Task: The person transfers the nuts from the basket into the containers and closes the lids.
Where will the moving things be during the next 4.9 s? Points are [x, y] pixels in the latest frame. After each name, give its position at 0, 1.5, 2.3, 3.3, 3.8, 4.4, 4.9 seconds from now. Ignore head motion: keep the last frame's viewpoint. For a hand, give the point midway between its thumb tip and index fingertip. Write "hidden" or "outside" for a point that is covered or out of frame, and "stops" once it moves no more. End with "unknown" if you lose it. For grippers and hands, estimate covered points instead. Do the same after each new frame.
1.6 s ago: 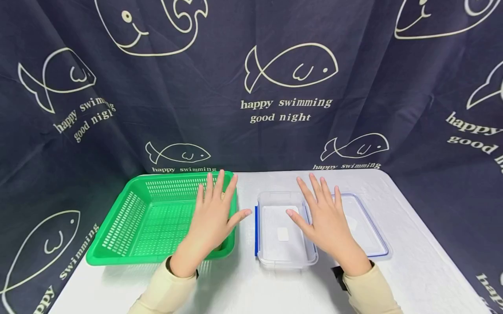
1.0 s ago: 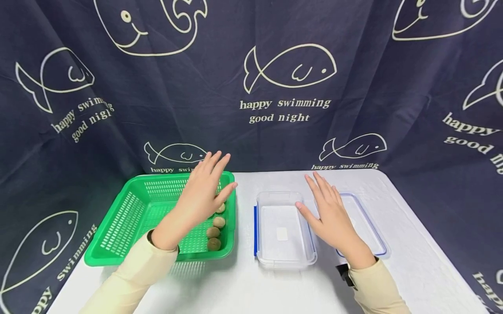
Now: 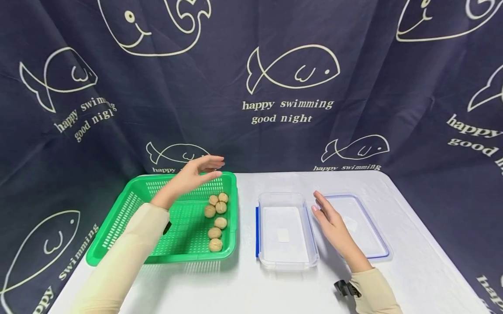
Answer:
light brown walnut: [210, 211] [210, 211] [210, 214] [208, 199] [213, 190] [241, 187] [278, 200]
left hand: [227, 168] [213, 209] [214, 215] [211, 200] [216, 190] [244, 189] [281, 202]
right hand: [320, 200] [315, 219] stops

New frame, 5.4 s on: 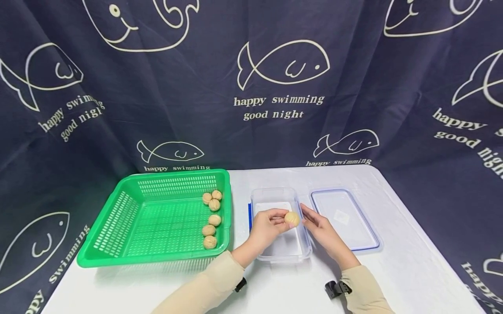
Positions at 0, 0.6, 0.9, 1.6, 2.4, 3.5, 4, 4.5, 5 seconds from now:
light brown walnut: [292, 219] [293, 234] stops
left hand: [296, 220] [299, 236] [299, 239] [298, 230] [286, 186] [217, 164] [212, 180] [211, 191] [210, 199]

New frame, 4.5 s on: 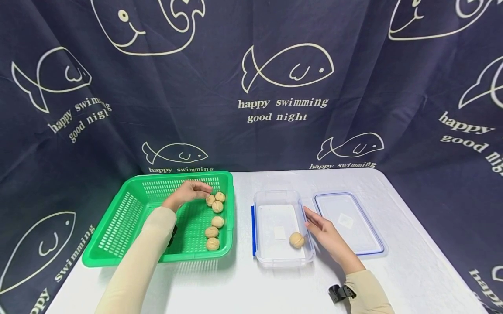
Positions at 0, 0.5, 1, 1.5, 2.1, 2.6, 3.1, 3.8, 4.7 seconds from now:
light brown walnut: [210, 200] [211, 202] [212, 204] [212, 202] [214, 190] [231, 183] [257, 179] [289, 202] [292, 223]
left hand: [214, 193] [214, 200] [214, 206] [214, 203] [216, 190] [233, 183] [260, 183] [292, 206] [295, 225]

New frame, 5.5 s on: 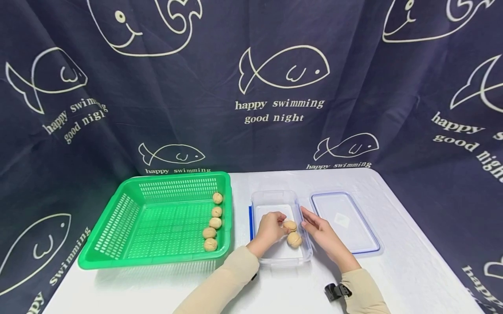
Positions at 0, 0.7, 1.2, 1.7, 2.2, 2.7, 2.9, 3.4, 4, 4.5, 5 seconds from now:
left hand: [293, 227] [298, 206] [287, 173] [248, 158] [227, 166] [220, 183] [219, 189] [219, 195] [221, 202] [221, 200] [218, 191]

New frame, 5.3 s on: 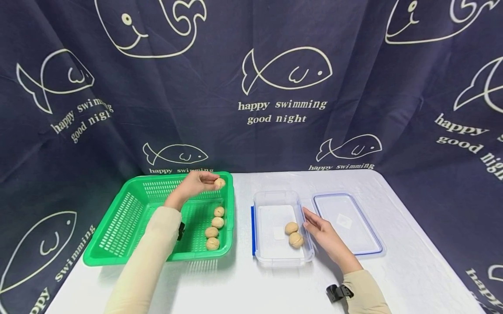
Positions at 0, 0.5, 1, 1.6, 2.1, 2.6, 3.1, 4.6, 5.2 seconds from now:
light brown walnut: [219, 183] [234, 175] [260, 174] [284, 192] [284, 208] [282, 215] stops
left hand: [223, 184] [237, 176] [265, 174] [288, 193] [290, 209] [288, 215] [288, 217] [266, 162] [232, 169]

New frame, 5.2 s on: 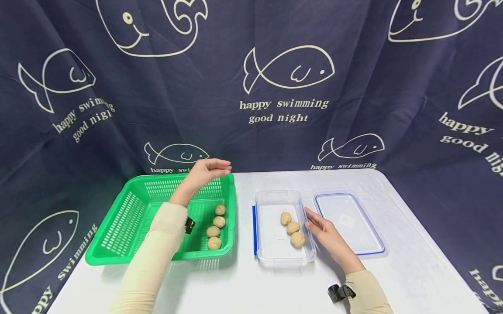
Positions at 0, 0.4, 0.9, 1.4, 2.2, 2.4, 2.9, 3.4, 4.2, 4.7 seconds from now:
light brown walnut: [220, 209] [220, 209] [220, 209] [220, 210] [220, 203] [219, 200] [222, 190] [240, 185] [278, 192] [286, 207]
left hand: [234, 169] [225, 182] [223, 197] [223, 208] [225, 204] [224, 201] [226, 190] [244, 186] [283, 193] [290, 209]

